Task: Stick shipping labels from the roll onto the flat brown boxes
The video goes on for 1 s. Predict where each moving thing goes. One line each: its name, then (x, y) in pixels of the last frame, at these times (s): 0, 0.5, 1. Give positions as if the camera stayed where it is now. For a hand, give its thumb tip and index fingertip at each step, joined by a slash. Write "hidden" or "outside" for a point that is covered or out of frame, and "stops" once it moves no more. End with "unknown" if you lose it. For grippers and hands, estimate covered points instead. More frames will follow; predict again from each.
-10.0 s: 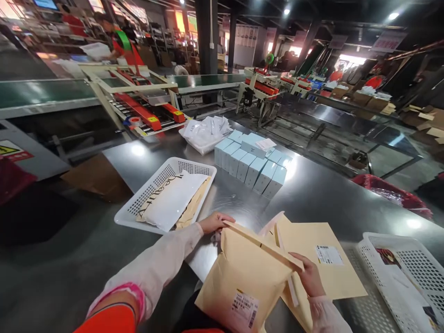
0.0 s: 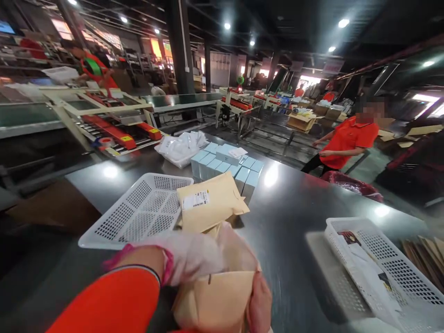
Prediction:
tan padded envelope: (216, 296) (234, 261) (226, 270)
adhesive backing strip: hidden (252, 254) (142, 192)
right hand: (256, 270)/(243, 281) (258, 268)/(253, 261) (265, 267)/(262, 263)

